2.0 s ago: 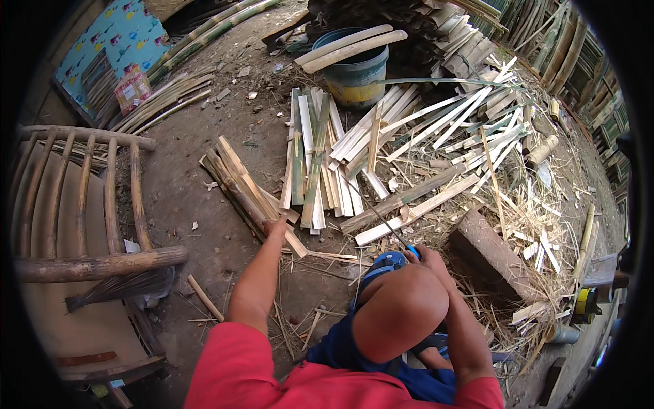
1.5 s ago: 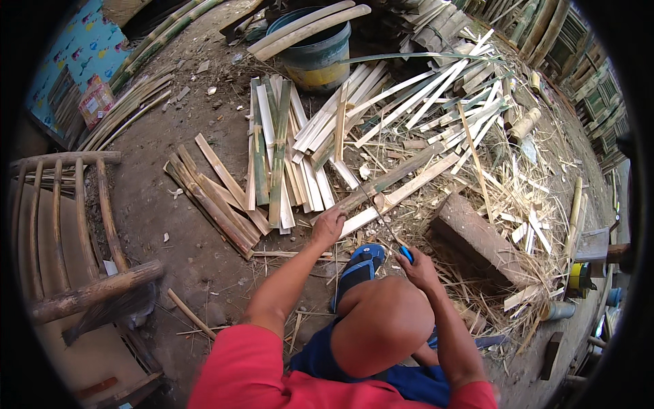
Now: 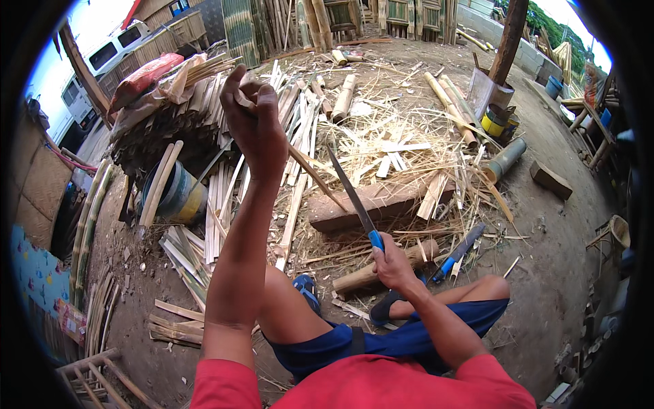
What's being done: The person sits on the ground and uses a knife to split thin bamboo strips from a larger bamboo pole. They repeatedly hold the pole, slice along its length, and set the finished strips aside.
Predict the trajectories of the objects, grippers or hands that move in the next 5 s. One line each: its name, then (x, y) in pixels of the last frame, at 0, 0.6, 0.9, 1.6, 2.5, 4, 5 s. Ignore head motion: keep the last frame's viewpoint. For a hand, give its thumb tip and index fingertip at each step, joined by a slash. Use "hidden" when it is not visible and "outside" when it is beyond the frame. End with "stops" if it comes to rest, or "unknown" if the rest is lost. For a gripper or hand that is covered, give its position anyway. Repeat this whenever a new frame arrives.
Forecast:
long knife with blue handle: (357, 202) (340, 119) (323, 144) (335, 191) (341, 206) (312, 184) (318, 186)
bamboo strip with gray-green skin: (298, 158) (318, 175) (320, 174) (315, 161) (286, 153) (285, 168) (273, 166)
left hand: (266, 95)/(245, 74) (293, 121)/(282, 98) (294, 118)/(281, 95) (291, 98)/(281, 78) (269, 111)/(248, 95) (257, 146)/(267, 141) (237, 136)/(256, 143)
right hand: (373, 248)/(376, 236) (363, 210)/(373, 196) (353, 217)/(361, 201) (347, 213)/(353, 207) (346, 223)/(355, 219) (344, 238)/(350, 245) (346, 232)/(350, 239)

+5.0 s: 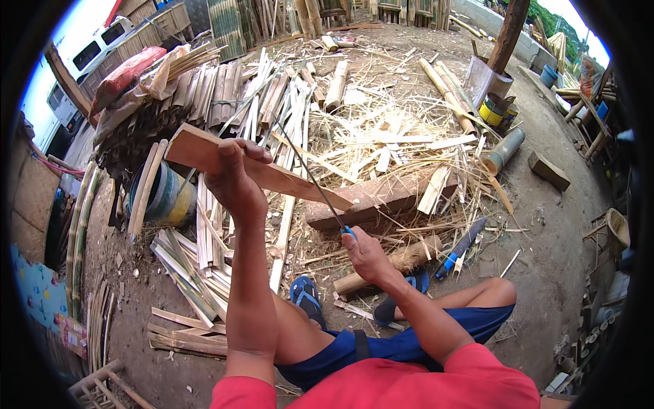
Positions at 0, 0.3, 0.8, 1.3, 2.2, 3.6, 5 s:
long knife with blue handle: (318, 188) (356, 211) (357, 221) (363, 219) (336, 195) (381, 220) (286, 188)
bamboo strip with gray-green skin: (270, 177) (270, 179) (266, 178) (268, 178) (264, 168) (302, 155) (265, 182)
left hand: (223, 144)/(246, 150) (218, 146)/(238, 148) (216, 141)/(224, 146) (202, 151)/(231, 137) (238, 138)/(226, 142) (253, 137)/(242, 128) (231, 152)/(238, 151)
right hand: (350, 239)/(354, 244) (362, 233)/(366, 245) (359, 234)/(362, 245) (373, 245)/(376, 256) (349, 228)/(355, 240) (389, 248)/(388, 260) (319, 239)/(324, 225)

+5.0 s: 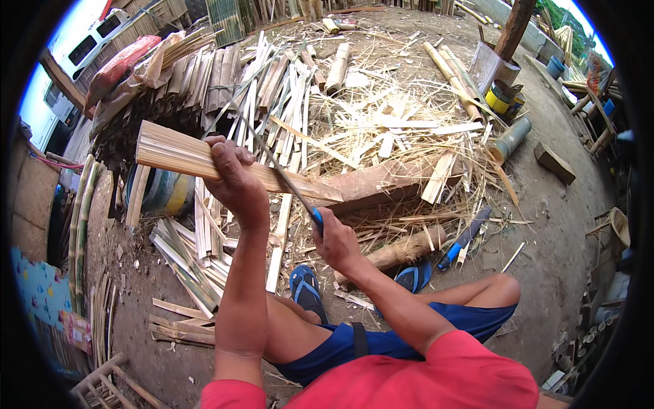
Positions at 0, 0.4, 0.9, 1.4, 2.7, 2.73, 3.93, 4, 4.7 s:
long knife with blue handle: (283, 176) (324, 179) (340, 188) (356, 201) (350, 205) (345, 199) (283, 239) (280, 245) (276, 254)
bamboo strip with gray-green skin: (255, 174) (249, 165) (248, 168) (252, 172) (255, 146) (256, 148) (187, 258) (192, 268) (181, 326)
left hand: (217, 143)/(225, 141) (222, 140)/(245, 145) (210, 158)/(247, 161) (223, 148)/(240, 147) (265, 132)/(253, 129) (265, 129)/(252, 127) (236, 264)/(227, 271) (239, 281)/(230, 291) (240, 294)/(230, 291)
right hand: (318, 230)/(323, 215) (340, 229)/(346, 221) (357, 236)/(363, 230) (365, 234)/(372, 229) (359, 239)/(367, 240) (355, 237)/(363, 237) (318, 260)/(322, 251) (313, 262)/(316, 253) (294, 265)/(299, 255)

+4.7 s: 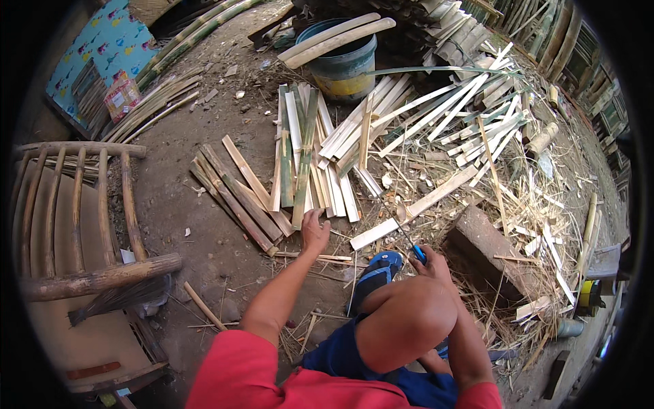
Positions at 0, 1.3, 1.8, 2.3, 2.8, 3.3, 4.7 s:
long knife with blue handle: (405, 233) (506, 273) (531, 281) (556, 290) (605, 250) (519, 268) (487, 259)
pale wide bamboo strip: (416, 209) (519, 137) (561, 234) (579, 257) (573, 260) (583, 238) (547, 223)
left hand: (327, 222)/(321, 210) (570, 151)/(553, 101) unknown
right hand: (411, 259)/(420, 254) (474, 315)/(477, 313) (499, 330)/(509, 318) (530, 328)/(537, 322) (544, 328)/(554, 322) (506, 295)/(510, 295) (477, 281)/(481, 280)

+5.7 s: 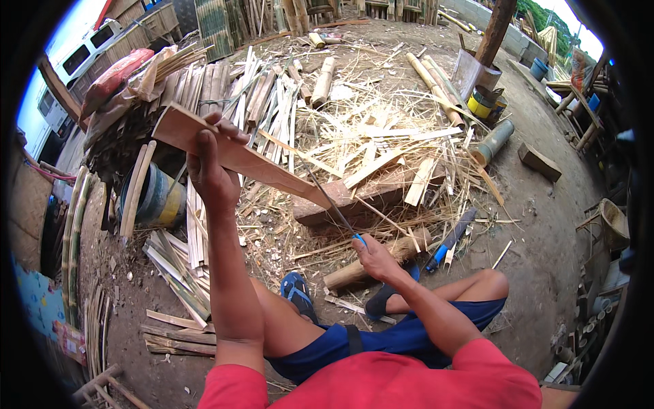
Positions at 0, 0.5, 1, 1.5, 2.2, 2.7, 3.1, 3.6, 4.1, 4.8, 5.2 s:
long knife with blue handle: (338, 212) (308, 214) (351, 221) (347, 219) (336, 216) (340, 218) (283, 164) (322, 208) (304, 183) (344, 217) (398, 199)
pale wide bamboo strip: (253, 166) (251, 177) (243, 178) (244, 176) (236, 178) (243, 160) (251, 162) (250, 159) (254, 157) (250, 158) (246, 138)
left hand: (197, 132)/(214, 115) (193, 154)/(217, 148) (186, 152)/(213, 151) (188, 144)/(214, 146) (177, 145)/(197, 145) (197, 132)/(194, 122) (221, 127)/(200, 130) (227, 129)/(210, 133) (236, 135)/(233, 136) (226, 141)/(231, 141) (289, 168)/(276, 158)
right hand: (354, 241)/(359, 246) (329, 248)/(337, 250) (353, 234)/(359, 247) (350, 231)/(358, 247) (342, 235)/(346, 246) (351, 247)/(354, 258) (307, 222)/(315, 231) (335, 232)/(340, 240) (329, 229)/(336, 238) (350, 235)/(355, 244) (395, 229)/(393, 236)

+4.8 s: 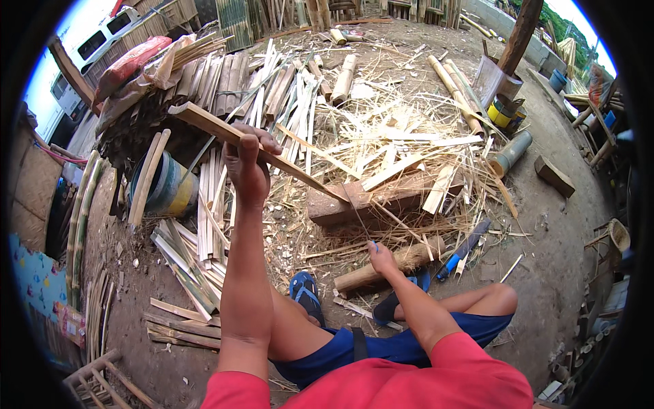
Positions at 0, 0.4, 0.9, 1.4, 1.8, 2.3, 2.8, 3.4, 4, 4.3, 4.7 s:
long knife with blue handle: (360, 220) (415, 205) (374, 217) (339, 191) (297, 173) (357, 199) (370, 209) (364, 203) (364, 214) (338, 183) (362, 208)
pale wide bamboo strip: (272, 157) (265, 133) (287, 129) (285, 170) (278, 178) (279, 174) (288, 166) (285, 167) (284, 169) (294, 146) (296, 143)
left hand: (248, 138)/(252, 138) (308, 167)/(296, 156) (307, 146)/(297, 139) (257, 132)/(267, 131) (250, 147)/(257, 157) (253, 145)/(265, 142) (252, 136)/(276, 144) (271, 137)/(279, 142) (279, 142)/(279, 147) (294, 139)/(293, 132) (302, 131)/(293, 129)
right hand: (365, 239)/(369, 248) (410, 235)/(407, 242) (377, 255)/(383, 251) (358, 246)/(361, 228) (332, 224)/(339, 211) (366, 232)/(372, 228) (373, 235)/(380, 233) (374, 241)/(380, 238) (371, 243)/(378, 240) (359, 241)/(366, 236) (370, 236)/(375, 234)

